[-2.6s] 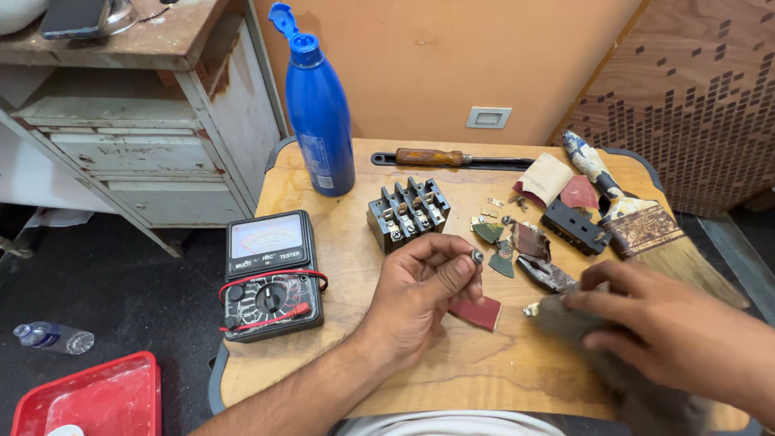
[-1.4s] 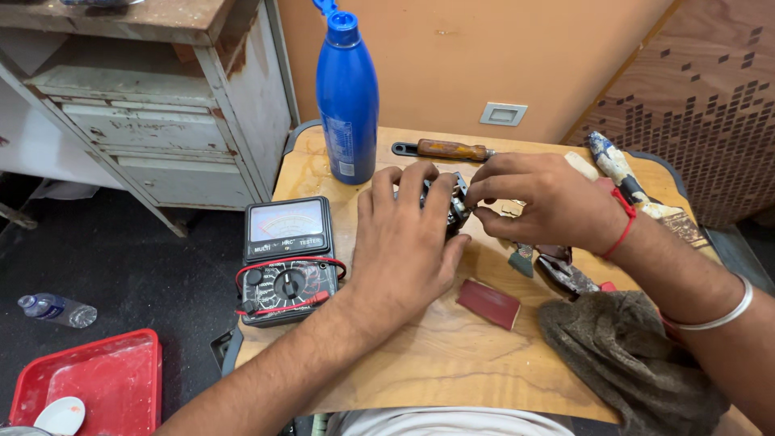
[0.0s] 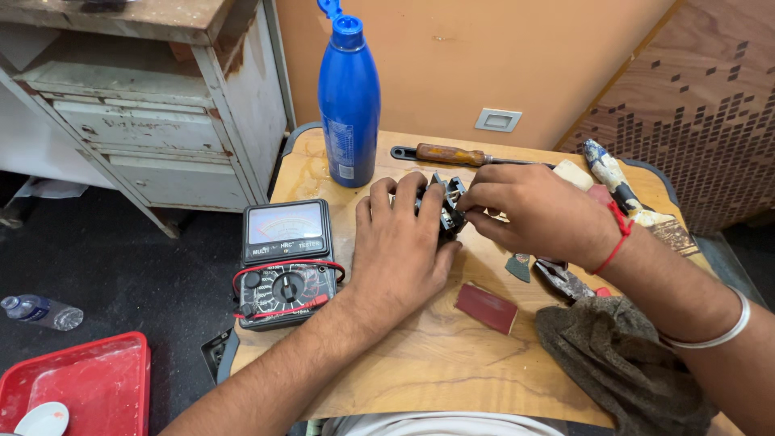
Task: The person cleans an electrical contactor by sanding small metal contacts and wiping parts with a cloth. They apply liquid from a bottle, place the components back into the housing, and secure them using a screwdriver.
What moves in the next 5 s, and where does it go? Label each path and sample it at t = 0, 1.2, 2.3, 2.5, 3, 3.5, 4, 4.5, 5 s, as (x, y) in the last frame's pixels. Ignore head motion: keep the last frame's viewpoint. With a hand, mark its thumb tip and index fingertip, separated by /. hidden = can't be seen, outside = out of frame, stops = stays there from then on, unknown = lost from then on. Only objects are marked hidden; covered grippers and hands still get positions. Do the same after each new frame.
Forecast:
black electrical contactor: (434, 208) (437, 207) (440, 207) (443, 203) (447, 200) (445, 207) (443, 208) (447, 211) (463, 233)
amber-handled screwdriver: (472, 157) (472, 157) (472, 157) (472, 157) (477, 146) (560, 107) (545, 108) (499, 133) (501, 118)
left hand: (450, 251)/(436, 188) (451, 250)/(437, 188) (455, 241)/(453, 187) (457, 235)/(458, 193) (468, 231)/(459, 200) (466, 228)/(461, 206) (466, 225)/(461, 207) (469, 221)/(461, 195) (510, 155)/(483, 123)
right hand: (472, 223)/(467, 210) (476, 220)/(469, 205) (657, 193)/(653, 186) (579, 199)/(574, 181) (504, 157)/(488, 143) (523, 151)/(530, 110) (508, 162)/(514, 110) (474, 184)/(479, 158) (471, 169)/(472, 167)

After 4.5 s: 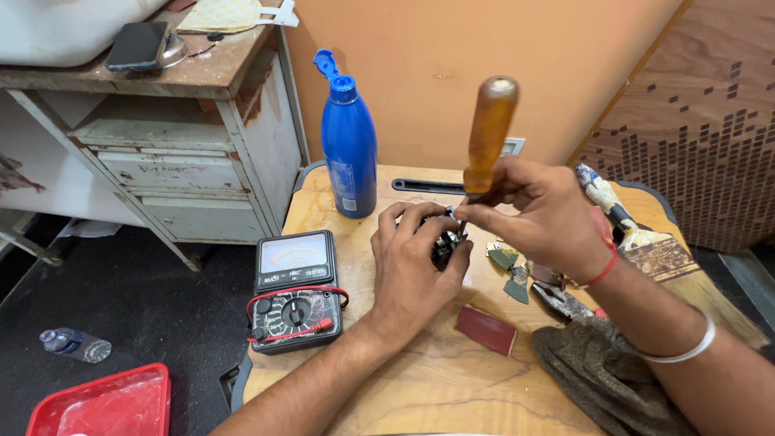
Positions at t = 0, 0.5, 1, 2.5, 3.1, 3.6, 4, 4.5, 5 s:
black electrical contactor: (441, 239) (456, 258) stops
amber-handled screwdriver: (481, 170) (480, 157) (478, 155) (485, 150) (471, 161) (484, 155) (486, 157) (483, 156) (499, 140)
left hand: (466, 247)/(456, 224) (492, 188)/(469, 160) (494, 181)/(475, 158) (501, 177)/(480, 148) (515, 162)/(500, 156) (523, 151)/(507, 160) (524, 147)/(510, 156) (522, 144)/(500, 169) (510, 160)/(496, 142)
right hand: (467, 214)/(471, 190) (465, 200)/(465, 198) (466, 195)/(459, 181) (465, 206)/(454, 195) (467, 214)/(470, 206) (470, 210)/(471, 197) (472, 205)/(474, 196) (469, 213)/(466, 200) (483, 192)/(477, 174)

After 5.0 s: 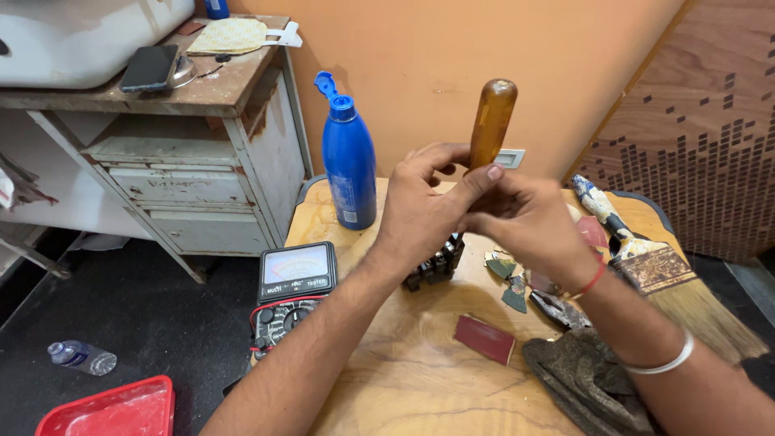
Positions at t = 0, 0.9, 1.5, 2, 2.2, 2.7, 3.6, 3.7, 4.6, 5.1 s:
amber-handled screwdriver: (482, 157) (481, 162) (475, 167) (473, 161) (476, 164) (479, 167) (474, 167) (477, 161) (479, 169) (476, 180)
left hand: (496, 175)/(484, 158) (479, 214)/(475, 215) (471, 216)/(476, 219) (466, 215)/(472, 214) (468, 218)/(473, 215) (464, 217)/(472, 219) (446, 239)/(447, 216) (439, 261)/(439, 212) (442, 280)/(434, 232) (442, 279)/(436, 225)
right hand: (474, 205)/(468, 188) (471, 185)/(470, 151) (467, 175)/(458, 140) (457, 174)/(464, 140) (462, 171)/(467, 134) (461, 176)/(450, 146) (477, 176)/(457, 133) (483, 167)/(460, 133) (456, 189)/(473, 160) (461, 168)/(471, 159)

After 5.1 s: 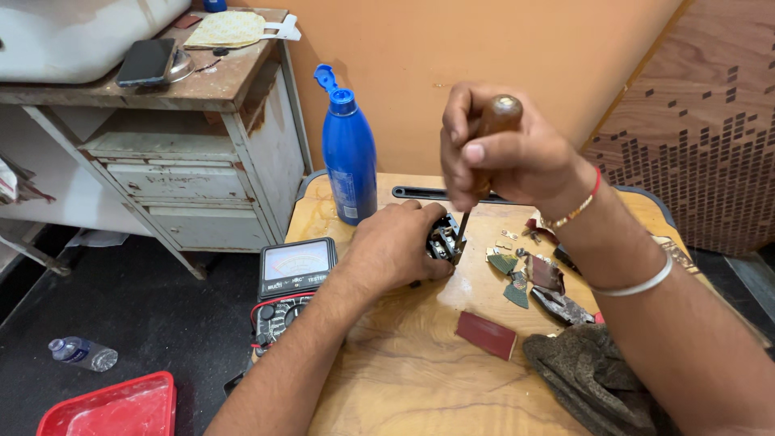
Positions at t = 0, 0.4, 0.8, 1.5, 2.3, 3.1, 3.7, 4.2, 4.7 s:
black electrical contactor: (440, 240) (438, 240) (437, 243) (440, 244) (447, 243) (468, 254) (466, 237) stops
amber-handled screwdriver: (482, 170) (487, 165) (453, 161) (529, 135) (480, 210) stops
left hand: (444, 272)/(438, 218) (441, 270)/(433, 223) (440, 268)/(430, 232) (441, 270)/(434, 223) (442, 275)/(434, 223) (450, 280)/(444, 226) (446, 270)/(436, 219) stops
right hand: (467, 157)/(476, 148) (454, 97)/(476, 130) (416, 158)/(454, 161) (495, 101)/(508, 106) (508, 197)/(496, 160) (556, 259)/(581, 224) (554, 227)/(608, 193) (509, 255)/(517, 207) (466, 360)/(468, 300)

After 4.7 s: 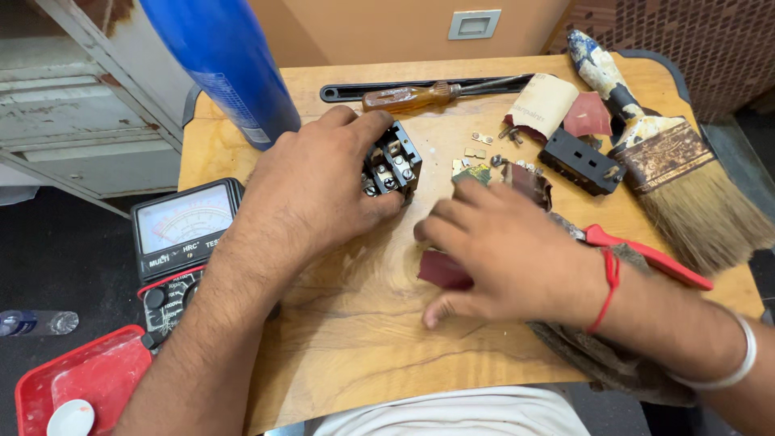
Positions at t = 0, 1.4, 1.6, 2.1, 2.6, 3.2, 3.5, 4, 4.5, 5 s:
black electrical contactor: (387, 163) (394, 195) (390, 195) (393, 194) (381, 215) (388, 196) (392, 176) (393, 191) (392, 179) (395, 184)
grey-brown patterned cloth: (605, 351) (605, 351) (575, 328) (488, 211) (410, 223) (451, 248) (439, 254) (454, 268) (424, 283) (415, 316)
dark red rectangular sandpaper piece: (446, 270) (491, 216) stops
left hand: (391, 203)/(381, 122) (360, 231)/(396, 130) (352, 229)/(388, 133) (350, 220)/(392, 123) (366, 241)/(382, 135) (371, 241)/(382, 137) (368, 234)/(380, 142) (374, 241)/(387, 135) (373, 240)/(385, 143) (382, 246)/(386, 138)
right hand: (431, 309)/(430, 233) (477, 205)/(473, 163) (553, 338)/(526, 260) (499, 187)/(513, 156) (420, 212)/(410, 196) (466, 210)/(450, 193) (439, 228)/(398, 199) (464, 242)/(439, 225) (456, 225)/(407, 210) (449, 238)/(415, 218)

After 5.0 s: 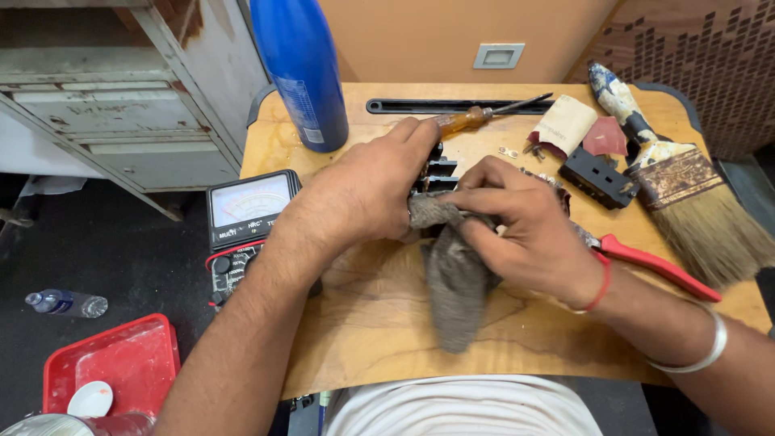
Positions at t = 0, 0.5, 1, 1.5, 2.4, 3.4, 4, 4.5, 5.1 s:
black electrical contactor: (432, 176) (416, 177) (409, 158) (417, 172) (437, 190) (424, 194) (436, 190) (442, 191) (422, 202)
grey-brown patterned cloth: (457, 266) (467, 219) (490, 203) (425, 218) (561, 256) (550, 292) (551, 291) (588, 227) (468, 252)
left hand: (416, 230)/(428, 136) (402, 244)/(428, 121) (367, 202)/(408, 137) (381, 216)/(400, 157) (420, 240)/(398, 154) (400, 241)/(383, 161) (418, 242)/(398, 155) (421, 243)/(402, 152) (397, 223)/(424, 152)
right hand: (478, 224)/(449, 204) (503, 197)/(475, 173) (421, 236)/(390, 200) (419, 228)/(430, 199) (543, 203)/(545, 206) (644, 264)/(628, 254) (657, 270)/(630, 258) (582, 193)/(565, 158) (471, 210)/(459, 193)

